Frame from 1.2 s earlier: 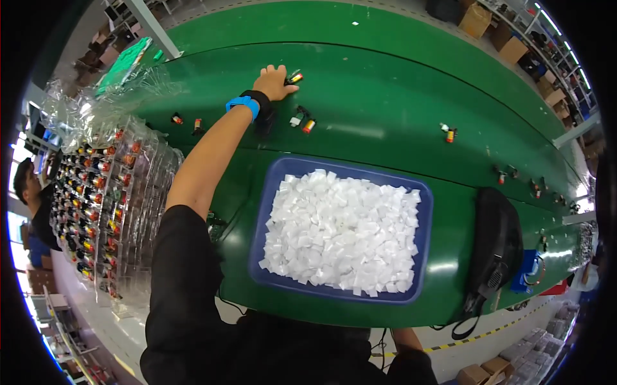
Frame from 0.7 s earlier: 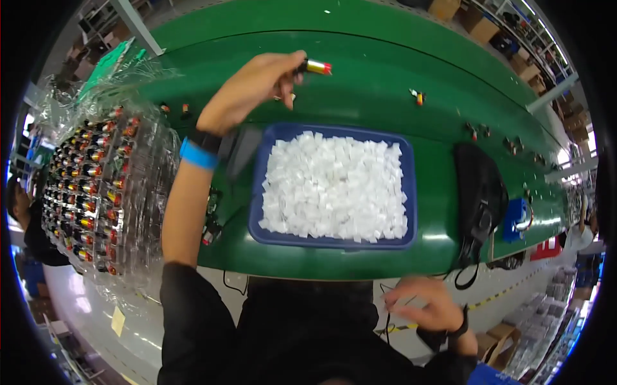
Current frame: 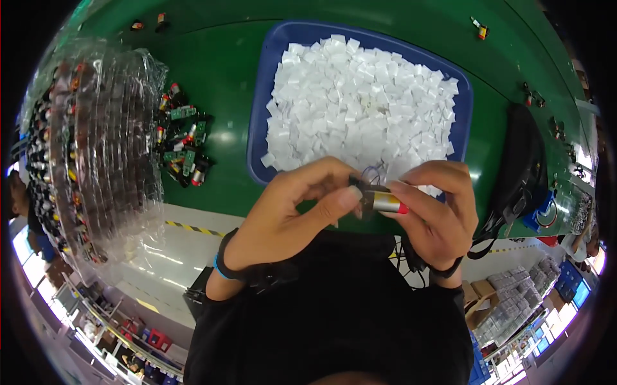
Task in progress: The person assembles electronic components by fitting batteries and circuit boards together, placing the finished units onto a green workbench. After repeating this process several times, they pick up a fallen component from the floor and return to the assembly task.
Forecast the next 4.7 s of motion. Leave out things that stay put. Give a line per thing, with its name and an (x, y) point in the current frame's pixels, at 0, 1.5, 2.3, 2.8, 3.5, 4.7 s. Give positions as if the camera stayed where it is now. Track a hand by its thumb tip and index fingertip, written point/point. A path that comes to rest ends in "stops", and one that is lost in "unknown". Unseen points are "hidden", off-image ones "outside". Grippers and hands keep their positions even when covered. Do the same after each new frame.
battery and circuit board assembly: (380, 199) (365, 142) (377, 138) (384, 139) (362, 155) outside
left hand: (354, 188)/(358, 188) (371, 160)/(363, 115) (371, 150)/(370, 108) (368, 150)/(377, 106) (354, 159)/(365, 140) outside
right hand: (385, 207)/(394, 184) (384, 155)/(406, 130) (391, 141)/(409, 131) (391, 143)/(409, 131) (365, 174)/(383, 131) (374, 181)/(398, 133)

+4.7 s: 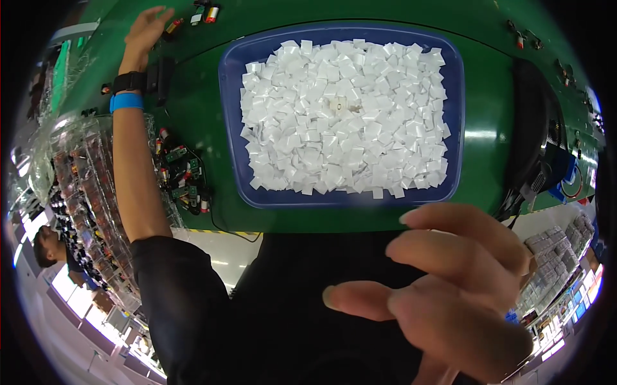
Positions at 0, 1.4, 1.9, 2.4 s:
battery and circuit board assembly with white pad: (205, 13) (321, 117) (329, 128) (331, 113)
left hand: (178, 10)/(167, 9) (316, 148)/(313, 123) (321, 157)/(320, 147) (325, 139)/(325, 124)
right hand: (312, 224)/(309, 187) (357, 144)/(354, 125) (368, 161)/(356, 146) (365, 135)/(370, 120)

